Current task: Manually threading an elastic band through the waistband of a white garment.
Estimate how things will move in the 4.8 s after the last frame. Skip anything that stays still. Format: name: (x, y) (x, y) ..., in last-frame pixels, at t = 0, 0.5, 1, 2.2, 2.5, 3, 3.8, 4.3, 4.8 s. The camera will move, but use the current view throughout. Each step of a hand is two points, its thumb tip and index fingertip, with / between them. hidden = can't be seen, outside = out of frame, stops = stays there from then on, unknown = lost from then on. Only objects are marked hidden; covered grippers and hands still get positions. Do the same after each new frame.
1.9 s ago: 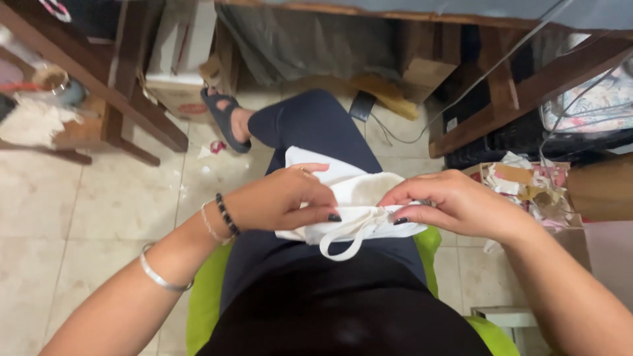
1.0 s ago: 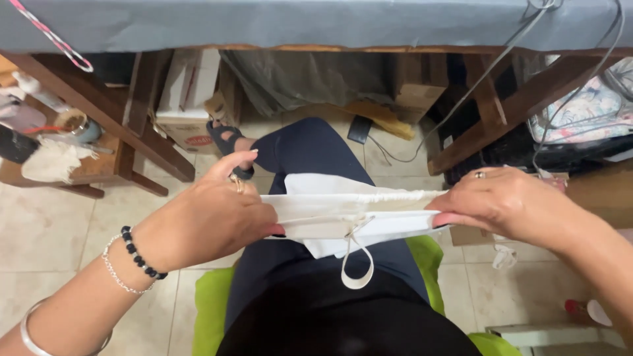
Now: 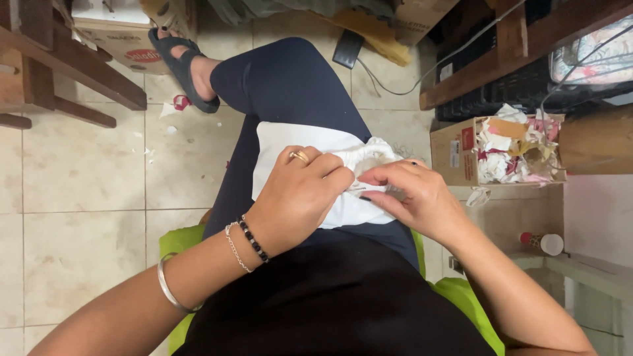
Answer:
white elastic band: (354, 188) (350, 192) (347, 191) hidden hidden hidden (344, 196) stops
left hand: (343, 188)/(340, 186) (343, 198)/(340, 191) (346, 195)/(338, 194) (347, 197)/(342, 198) (344, 194)/(338, 197) (342, 202)/(340, 202) (339, 199)/(339, 199) (343, 202)/(341, 206) (334, 200)/(333, 200)
right hand: (364, 193)/(365, 180) (360, 194)/(363, 192) (357, 191)/(351, 188) (348, 184)/(348, 188) (347, 181)/(347, 189) (349, 183)/(347, 187) (354, 201)/(343, 192) (342, 190)/(338, 191) (351, 206)/(345, 198)

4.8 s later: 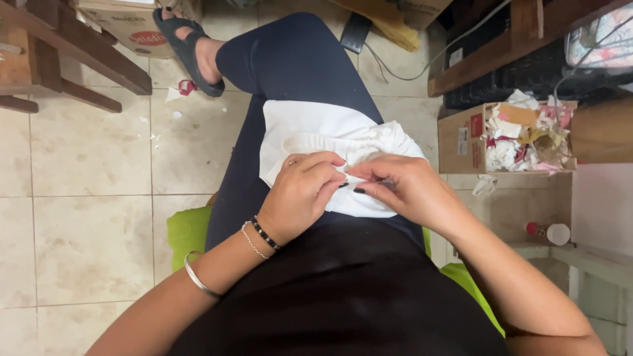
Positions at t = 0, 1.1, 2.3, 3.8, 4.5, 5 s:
white elastic band: (350, 181) (340, 180) (345, 180) (318, 212) (327, 183) (329, 183)
left hand: (341, 181)/(340, 181) (335, 184)/(343, 175) (338, 188)/(344, 181) (299, 198)/(287, 192) (316, 161)/(318, 154) (325, 158)/(325, 156)
right hand: (358, 187)/(353, 179) (359, 180)/(353, 180) (353, 186)/(355, 179) (396, 191)/(403, 183) (382, 175)/(379, 167) (373, 154)/(369, 143)

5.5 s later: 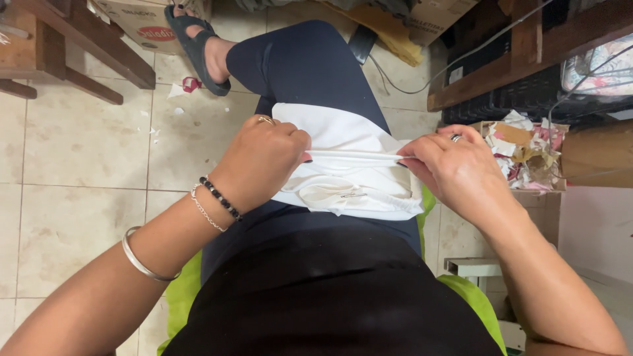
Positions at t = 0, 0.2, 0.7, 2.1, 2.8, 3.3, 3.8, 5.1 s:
white garment: (346, 165) (347, 166) (346, 166) (349, 173) (321, 181) (342, 184) (334, 159) (339, 168)
white elastic band: (326, 193) (325, 190) (316, 196) (352, 217) hidden hidden (410, 168) hidden
left hand: (304, 150)/(296, 157) (308, 154)/(298, 159) (260, 163)/(244, 172) (197, 149)/(220, 180) (317, 170)/(312, 164) (314, 153)/(315, 159) (155, 128)/(165, 148) (247, 117)/(249, 150)
right hand: (404, 162)/(406, 154) (404, 164)/(405, 154) (439, 165)/(440, 157) (454, 148)/(443, 141) (372, 163)/(367, 146) (394, 171)/(392, 154) (470, 133)/(466, 121) (429, 136)/(433, 116)

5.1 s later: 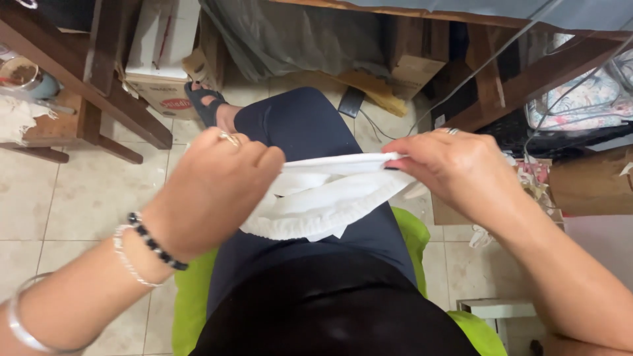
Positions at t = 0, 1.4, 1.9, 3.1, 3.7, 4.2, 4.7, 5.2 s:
white garment: (321, 195) (326, 201) (316, 197) (280, 27) (288, 55) (283, 81) (318, 11) (312, 49)
white elastic band: hidden hidden hidden (405, 11) (376, 35) (343, 170) (240, 80) (167, 36)
left hand: (248, 159)/(249, 184) (299, 188)/(290, 199) (246, 200)/(224, 210) outside (174, 26)/(172, 2) outside outside outside
right hand: (392, 166)/(392, 150) (367, 183)/(364, 175) (406, 178)/(405, 171) outside outside (327, 94)/(313, 31) outside outside

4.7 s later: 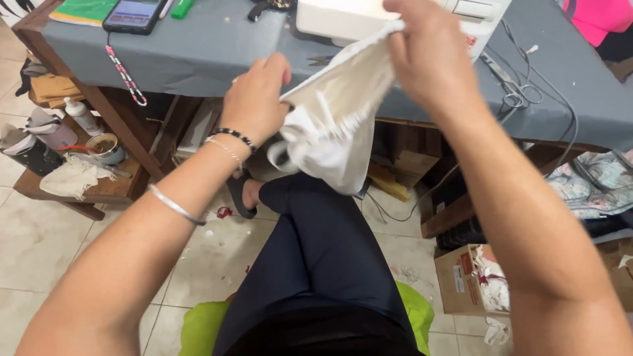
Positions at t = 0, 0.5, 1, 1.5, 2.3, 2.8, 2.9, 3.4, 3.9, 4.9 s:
white garment: (336, 119) (330, 140) (344, 162) (341, 251) (331, 241) stops
white elastic band: (281, 156) (236, 127) (275, 174) (306, 258) (319, 245) (316, 247) (316, 246) (317, 247) (325, 245) (320, 254)
left hand: (280, 103)/(283, 86) (214, 105)/(212, 94) (252, 142)/(265, 135) (310, 244)/(308, 241) (308, 249)/(320, 239) (315, 250)/(318, 246) (317, 247)/(320, 249) (306, 251)/(322, 245) (315, 249)/(318, 245) (321, 260)/(321, 253)
right hand: (400, 38)/(386, 9) (461, 98)/(441, 76) (446, 145)/(420, 129) (387, 238)/(379, 231) (342, 250)/(338, 244) (335, 250)/(332, 247) (335, 249)/(334, 249) (343, 247)/(343, 245) (335, 245)/(337, 243) (334, 246)/(334, 251)

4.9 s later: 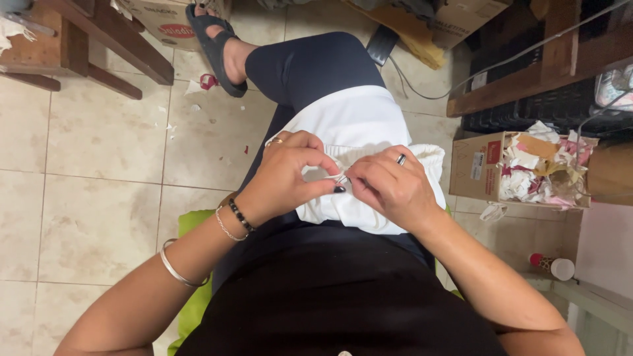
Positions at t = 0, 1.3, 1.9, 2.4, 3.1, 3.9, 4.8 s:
white elastic band: (331, 178) (329, 164) (332, 165) (326, 166) (327, 163) hidden (316, 160)
metal safety pin: (343, 178) (341, 159) (344, 161) (342, 168) (344, 157) (349, 154) (382, 140)
left hand: (333, 184)/(334, 173) (340, 170)/(339, 166) (343, 171)/(343, 166) (337, 174)/(337, 167) (344, 173)/(343, 167) (344, 159)/(345, 162) (326, 167)/(329, 160)
right hand: (352, 170)/(353, 177) (353, 165)/(343, 161) (349, 169)/(347, 163) (352, 170)/(345, 166) (358, 165)/(346, 161) (357, 167)/(352, 165) (394, 150)/(398, 128)

